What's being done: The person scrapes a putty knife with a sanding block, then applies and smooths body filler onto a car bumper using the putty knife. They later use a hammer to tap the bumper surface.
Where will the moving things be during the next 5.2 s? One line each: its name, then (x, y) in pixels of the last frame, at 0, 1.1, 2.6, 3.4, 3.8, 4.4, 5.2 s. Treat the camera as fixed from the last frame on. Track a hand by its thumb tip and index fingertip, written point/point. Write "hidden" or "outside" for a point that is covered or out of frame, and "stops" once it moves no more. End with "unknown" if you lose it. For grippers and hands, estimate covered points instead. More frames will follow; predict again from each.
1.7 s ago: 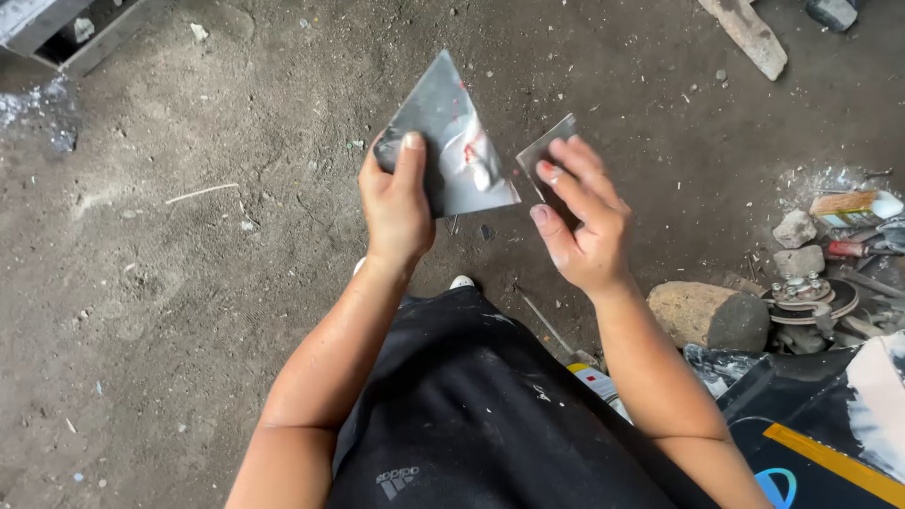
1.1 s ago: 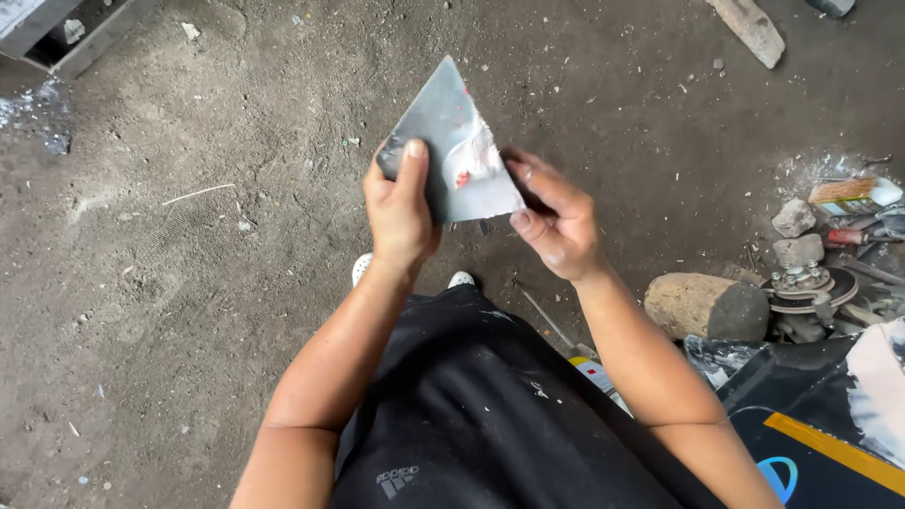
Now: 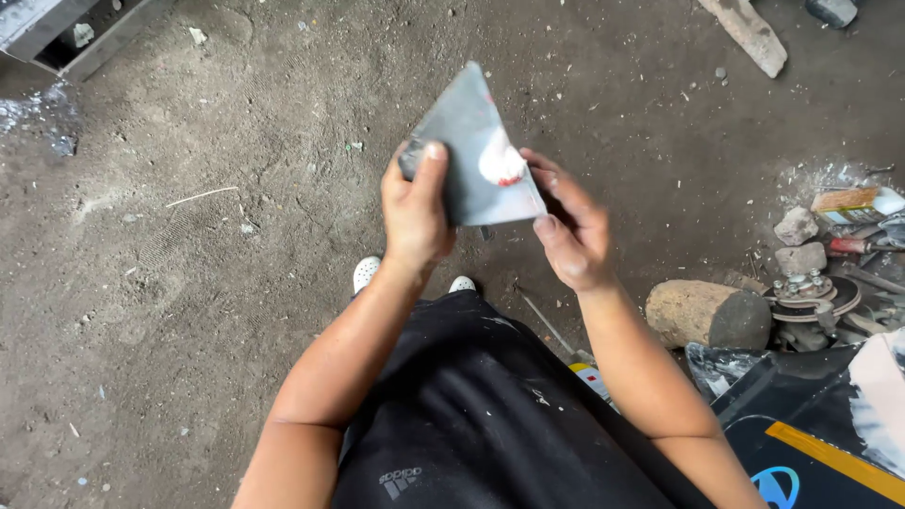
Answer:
wide metal putty knife: (471, 157) (465, 145) (462, 127) (482, 118) (471, 136) (472, 111) (486, 123)
metal putty scraper blade: (544, 198) (516, 170) (522, 180) (502, 199) (548, 189) (501, 175) (589, 134)
left hand: (437, 148)/(443, 136) (449, 151)/(449, 132) (445, 136)/(436, 109) (453, 141)/(449, 108) (437, 127)/(441, 121) (451, 125)/(448, 95) (458, 131)/(452, 105)
right hand: (542, 219)/(535, 174) (498, 220)/(493, 186) (519, 230)/(518, 204) (488, 241)/(486, 223) (542, 204)/(534, 161) (486, 228)/(477, 201) (570, 170)/(587, 129)

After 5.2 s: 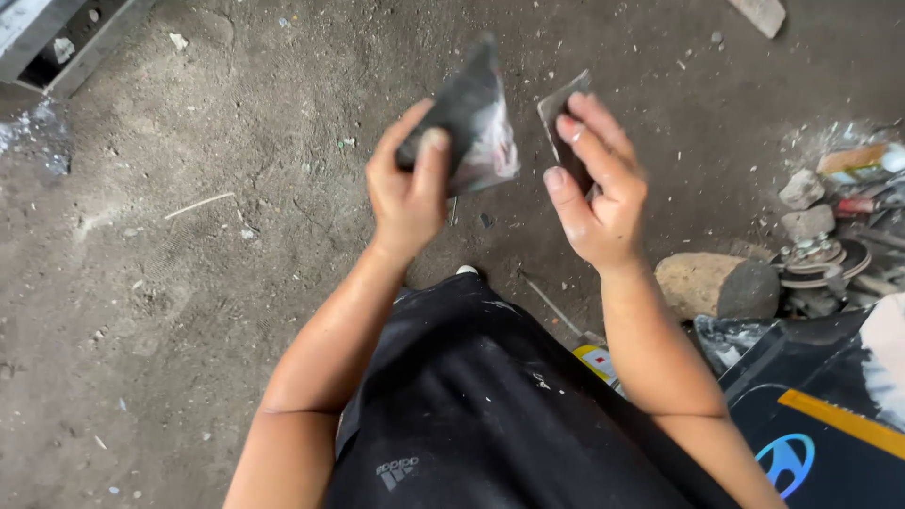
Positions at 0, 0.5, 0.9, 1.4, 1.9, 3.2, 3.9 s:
wide metal putty knife: (465, 127) (448, 126) (430, 134) (421, 124) (391, 129) (392, 150) (338, 136)
metal putty scraper blade: (568, 130) (496, 182) (520, 187) (483, 161) (440, 159) (424, 173) (429, 187)
left hand: (437, 138)/(429, 111) (425, 151)/(422, 119) (393, 122)/(405, 115) (404, 132)/(400, 110) (373, 133)/(376, 112) (376, 166)/(383, 135) (299, 123)/(316, 115)
right hand: (553, 168)/(566, 125) (494, 231)/(482, 206) (510, 205)/(501, 176) (464, 216)/(455, 183) (425, 209)/(413, 175) (409, 228)/(393, 200) (430, 217)/(420, 188)

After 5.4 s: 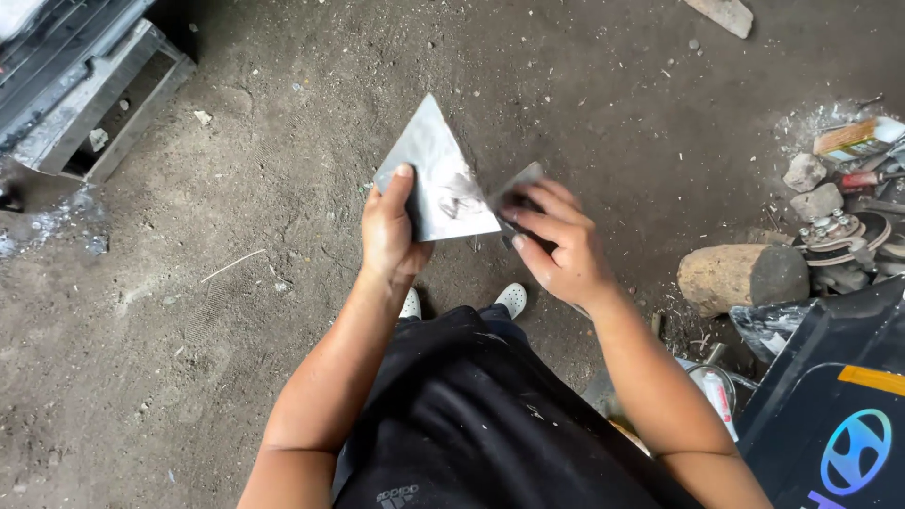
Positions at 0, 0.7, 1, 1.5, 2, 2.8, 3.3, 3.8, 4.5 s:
wide metal putty knife: (433, 178) (440, 149) (437, 171) (438, 165) (449, 179) (474, 186) (425, 162) (440, 166) (440, 165)
metal putty scraper blade: (520, 202) (500, 212) (513, 228) (488, 191) (493, 192) (507, 195) (489, 219) (536, 186) (511, 208)
left hand: (405, 166)/(419, 158) (427, 162)/(426, 134) (403, 160)/(415, 149) (429, 175)/(420, 157) (436, 184)/(430, 168) (462, 204)/(464, 179) (413, 179)/(405, 152) (416, 164)/(412, 148) (407, 156)/(418, 152)
right hand: (519, 237)/(509, 209) (507, 263)/(496, 240) (508, 246)/(493, 219) (478, 242)/(470, 216) (484, 242)/(473, 213) (500, 247)/(487, 221) (498, 269)/(481, 252) (534, 225)/(528, 194) (513, 235)/(504, 198)

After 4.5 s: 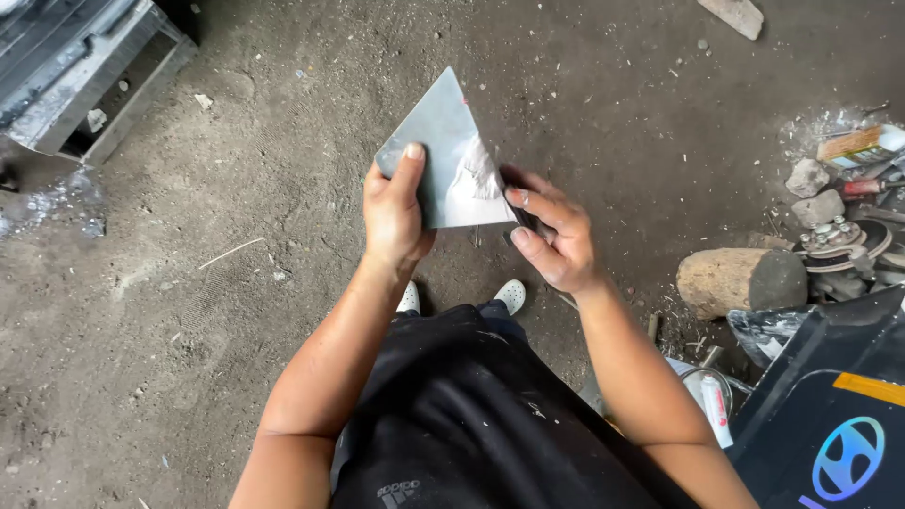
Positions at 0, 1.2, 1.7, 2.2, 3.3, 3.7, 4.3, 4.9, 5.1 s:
wide metal putty knife: (447, 160) (456, 175) (480, 215) (482, 183) (457, 148) (459, 136) (481, 171) (483, 150) (477, 168)
metal putty scraper blade: (519, 206) (528, 228) (571, 192) (576, 185) (521, 225) (501, 213) (577, 175) (516, 214) (554, 221)
left hand: (413, 150)/(424, 146) (426, 164)/(438, 156) (470, 183)/(495, 173) (453, 170)/(468, 166) (427, 141)/(435, 136) (440, 158)/(428, 130) (456, 181)/(448, 157) (465, 167)/(469, 136) (444, 164)/(449, 156)
right hand: (519, 235)/(511, 197) (529, 257)/(526, 220) (630, 178)/(582, 168) (614, 220)/(600, 178) (535, 238)/(523, 213) (492, 256)/(485, 231) (560, 206)/(574, 162) (504, 259)/(505, 233) (552, 243)/(544, 197)

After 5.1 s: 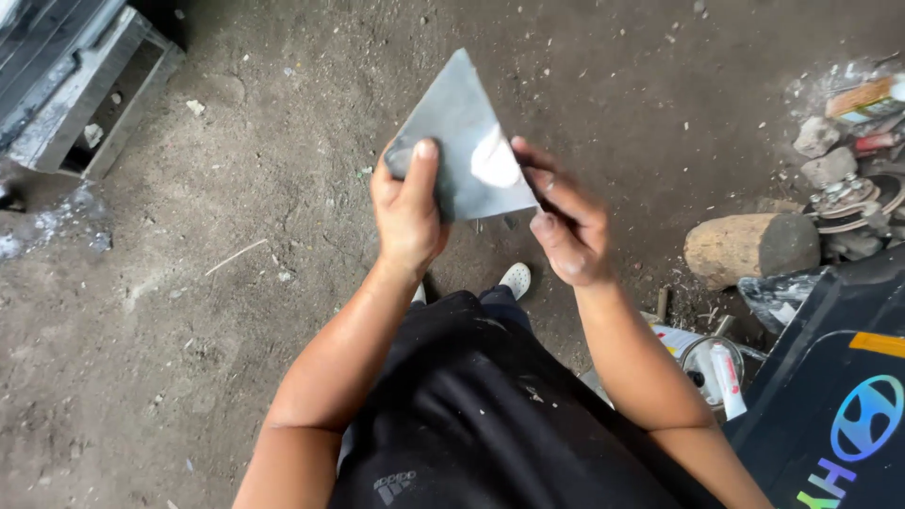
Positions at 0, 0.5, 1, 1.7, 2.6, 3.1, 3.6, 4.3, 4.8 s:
wide metal putty knife: (460, 148) (441, 134) (449, 147) (453, 148) (464, 154) (442, 130) (435, 131) (445, 143) (491, 140)
metal putty scraper blade: (537, 195) (520, 167) (513, 167) (534, 202) (535, 198) (488, 199) (541, 178) (525, 196) (515, 168)
left hand: (425, 147)/(431, 139) (423, 144)/(416, 120) (436, 153)/(431, 136) (419, 137)/(429, 132) (431, 145)/(436, 129) (420, 152)/(408, 119) (407, 132)/(406, 117) (414, 134)/(423, 122) (475, 161)/(479, 132)
right hand: (537, 218)/(525, 171) (504, 218)/(501, 184) (497, 219)/(499, 183) (527, 223)/(523, 185) (538, 223)/(533, 184) (481, 249)/(473, 229) (535, 213)/(532, 181) (524, 223)/(517, 181) (497, 227)/(485, 201)

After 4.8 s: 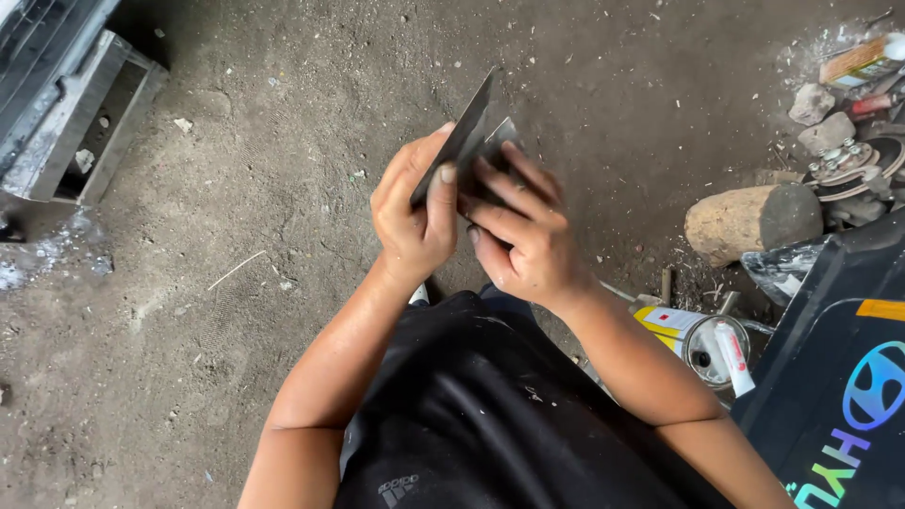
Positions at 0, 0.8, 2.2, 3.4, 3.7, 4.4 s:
wide metal putty knife: (460, 139) (426, 136) (432, 140) (423, 142) (429, 128) (395, 126)
metal putty scraper blade: (489, 164) (535, 149) (510, 176) (515, 188) (505, 136) (525, 163)
left hand: (446, 161)/(446, 132) (396, 130)/(399, 122) (393, 134)/(403, 121) (386, 140)/(397, 125) (405, 149)/(394, 127) (355, 127)/(363, 112)
right hand: (477, 225)/(461, 200) (527, 191)/(524, 156) (510, 202)/(497, 161) (521, 212)/(507, 176) (499, 204)/(483, 172) (554, 188)/(547, 155)

